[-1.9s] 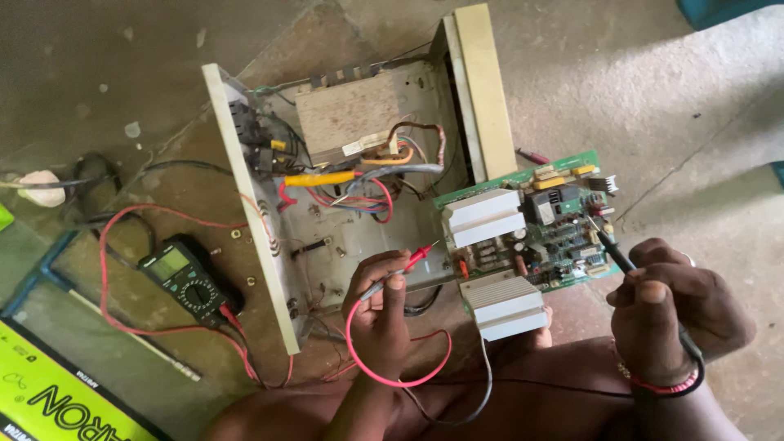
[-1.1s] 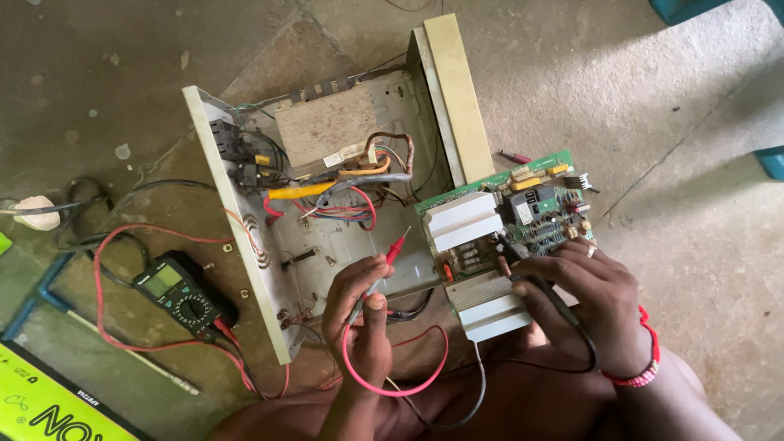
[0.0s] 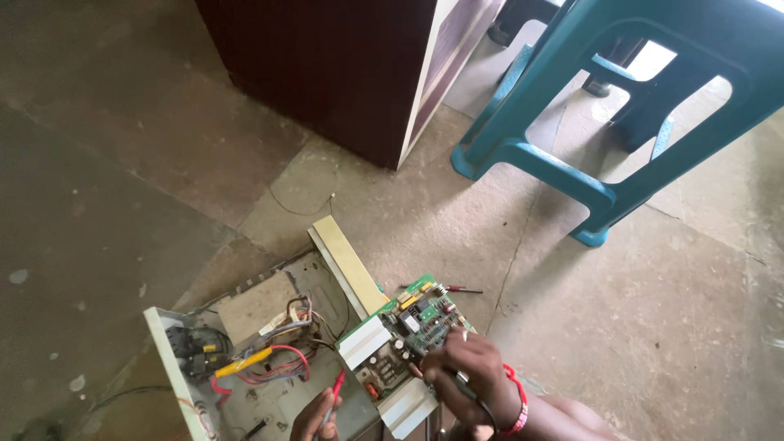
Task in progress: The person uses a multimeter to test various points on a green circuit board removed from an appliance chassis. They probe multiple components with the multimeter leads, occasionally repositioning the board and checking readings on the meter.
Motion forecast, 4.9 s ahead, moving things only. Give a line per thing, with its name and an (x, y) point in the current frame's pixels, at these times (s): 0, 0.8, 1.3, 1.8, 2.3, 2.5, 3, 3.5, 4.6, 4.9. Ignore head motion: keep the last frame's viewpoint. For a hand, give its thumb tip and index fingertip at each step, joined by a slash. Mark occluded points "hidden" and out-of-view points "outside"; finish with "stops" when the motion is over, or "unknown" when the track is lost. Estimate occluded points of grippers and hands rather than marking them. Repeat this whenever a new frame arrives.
green circuit board with heatsinks: (407, 352) (407, 352) (407, 352) (407, 352) (407, 352) (407, 352) (407, 352) (407, 352) (430, 353) (429, 353)
red multimeter probe: (332, 401) (329, 431) outside outside outside outside outside outside outside outside
black multimeter probe: (447, 376) (468, 369) (477, 357) outside (488, 369) (486, 380) (488, 396) (493, 344) (477, 289) (474, 290)
left hand: (330, 416)/(326, 390) outside/(324, 424) outside outside outside outside outside outside outside/(400, 417) outside/(404, 414)
right hand: (433, 369)/(425, 365) (454, 360)/(447, 355) (455, 352)/(451, 345) outside (473, 374)/(478, 374) (470, 385)/(473, 389) (471, 392)/(465, 400) (493, 341)/(481, 342) (466, 295)/(465, 281) (465, 296)/(460, 283)

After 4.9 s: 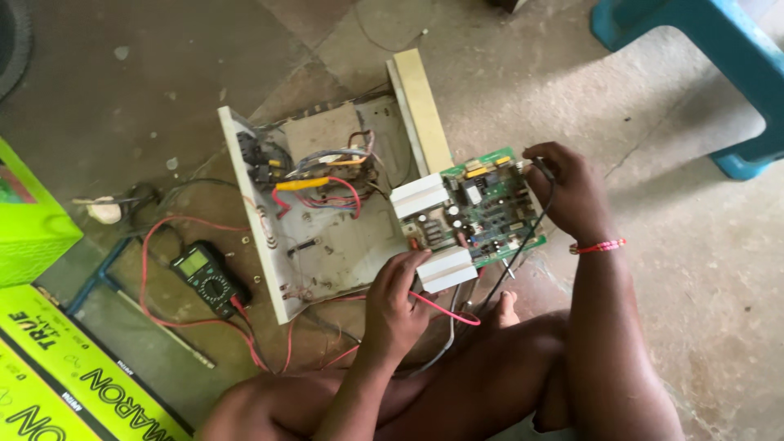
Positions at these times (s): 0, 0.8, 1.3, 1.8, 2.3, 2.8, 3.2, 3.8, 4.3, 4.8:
green circuit board with heatsinks: (468, 217) (457, 203) (457, 201) (458, 200) (461, 199) (460, 198) (456, 195) (460, 206) (449, 200) (449, 208)
red multimeter probe: (404, 290) (389, 273) (390, 269) (386, 266) (386, 266) (386, 269) (387, 268) (370, 290) (438, 367) (501, 373)
black multimeter probe: (540, 167) (541, 161) (555, 156) (555, 160) (554, 160) (576, 146) (544, 187) (513, 221) (497, 207) (497, 212)
left hand: (439, 290)/(426, 251) (418, 265)/(405, 231) (420, 263)/(402, 233) (413, 270)/(401, 230) (415, 269)/(403, 231) (417, 264)/(403, 230) (424, 260)/(405, 229) (394, 275)/(380, 250) (444, 344)/(452, 330) (498, 434)/(480, 332)
right hand: (528, 169)/(527, 156) (526, 167)/(527, 155) (539, 161)/(541, 147) (539, 165)/(543, 151) (536, 168)/(541, 154) (564, 158)/(569, 145) (575, 196)/(559, 189) (508, 224)/(495, 213) (498, 217)/(487, 199) (494, 223)/(482, 203)

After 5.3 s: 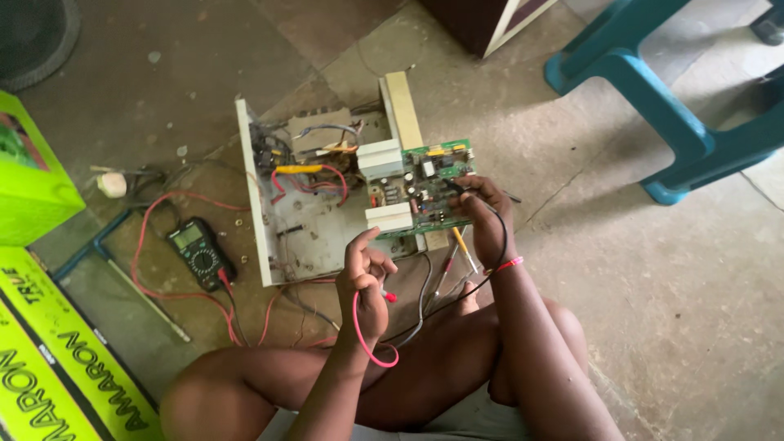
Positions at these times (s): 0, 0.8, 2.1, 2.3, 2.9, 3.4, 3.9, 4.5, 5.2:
red multimeter probe: (377, 290) (399, 261) (400, 250) (400, 250) (403, 249) (404, 249) stops
black multimeter probe: (464, 192) (467, 204) (463, 216) (462, 217) (461, 221) (463, 226) stops
left hand: (370, 266)/(375, 234) (404, 267)/(403, 253) (397, 261)/(403, 252) (396, 263)/(405, 250) (399, 260)/(408, 249) (402, 259)/(409, 248) (406, 254)/(409, 244) (414, 259)/(418, 254) (411, 259)/(414, 253)
right hand: (468, 198)/(458, 182) (474, 202)/(461, 198) (458, 212)/(449, 214) (457, 214)/(447, 214) (454, 220)/(444, 216) (456, 225)/(447, 220) stops

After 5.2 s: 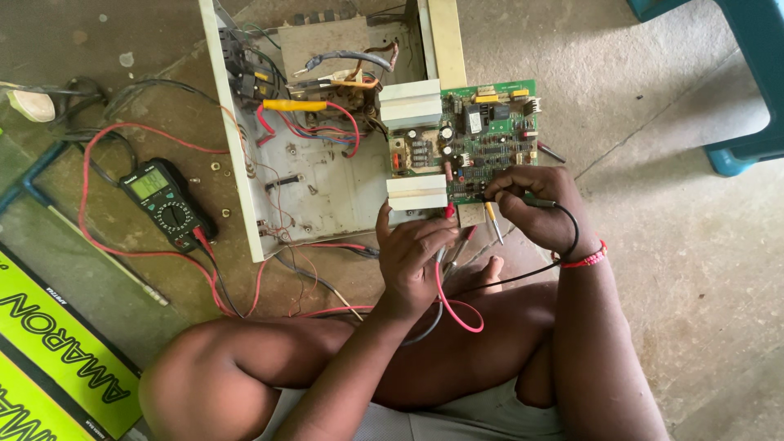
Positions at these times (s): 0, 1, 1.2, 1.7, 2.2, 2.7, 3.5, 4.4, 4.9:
red multimeter probe: (446, 229) (432, 245) (424, 246) (440, 237) (438, 234) (438, 234) (443, 238) (457, 240) (458, 240)
black multimeter probe: (514, 200) (520, 200) (512, 200) (526, 191) (526, 199) (521, 203) (519, 205) (525, 206) (527, 209)
left hand: (445, 237)/(452, 233) (433, 240)/(436, 238) (429, 240)/(431, 241) (445, 243)/(444, 241) (439, 237)/(445, 232) (434, 236)/(445, 233) (446, 237)/(448, 237) (453, 248)/(463, 241) (460, 247)/(465, 238)

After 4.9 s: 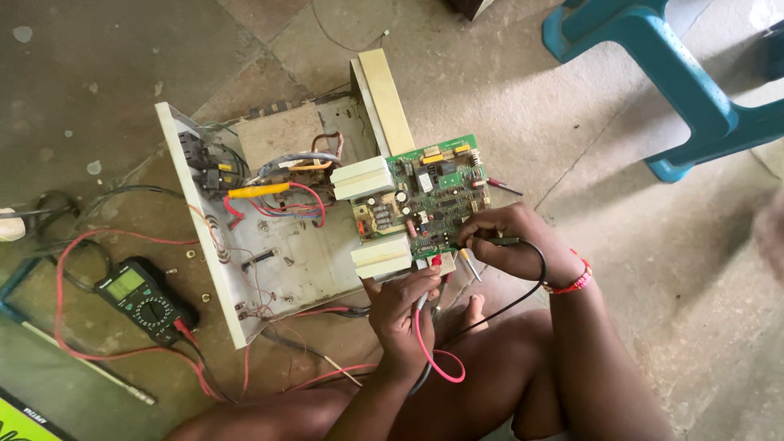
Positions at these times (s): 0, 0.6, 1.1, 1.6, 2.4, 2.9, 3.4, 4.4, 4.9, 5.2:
black multimeter probe: (488, 241) (492, 243) (490, 243) (491, 241) (490, 241) (489, 242) (488, 242) (486, 244) (515, 217) (519, 219)
right hand: (477, 244)/(462, 239) (481, 248)/(465, 243) (480, 246)/(463, 242) (481, 246)/(463, 240) (479, 246)/(463, 240) (477, 244)/(462, 240) (476, 246)/(462, 240) (476, 246)/(462, 241) (493, 213)/(481, 209) (496, 215)/(487, 209)

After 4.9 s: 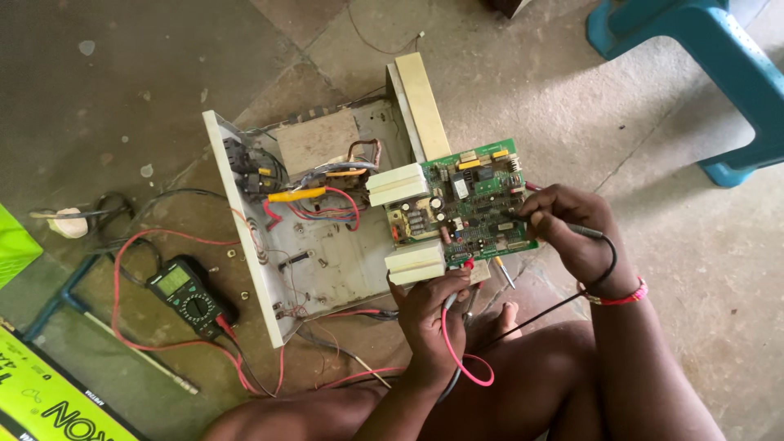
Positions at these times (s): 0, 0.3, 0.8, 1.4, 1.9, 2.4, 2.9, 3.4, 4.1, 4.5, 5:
black multimeter probe: (557, 224) (561, 226) (549, 221) (558, 222) (524, 239) (519, 237) (527, 239) (525, 250) (521, 241) stops
left hand: (465, 286)/(465, 283) (464, 288)/(466, 280) (465, 289)/(470, 282) (466, 286)/(467, 280) (467, 287)/(466, 280) (467, 289)/(469, 285) (466, 288)/(468, 283) (464, 288)/(465, 281) (463, 284)/(469, 275) (467, 283)/(469, 275) (476, 288)/(482, 276)
right hand: (534, 219)/(521, 214) (537, 221)/(527, 214) (534, 229)/(519, 207) (541, 228)/(531, 213) (513, 239)/(498, 228) (508, 235)/(497, 224) (514, 239)/(500, 228) (515, 252)/(498, 245) (507, 241)/(497, 229) stops

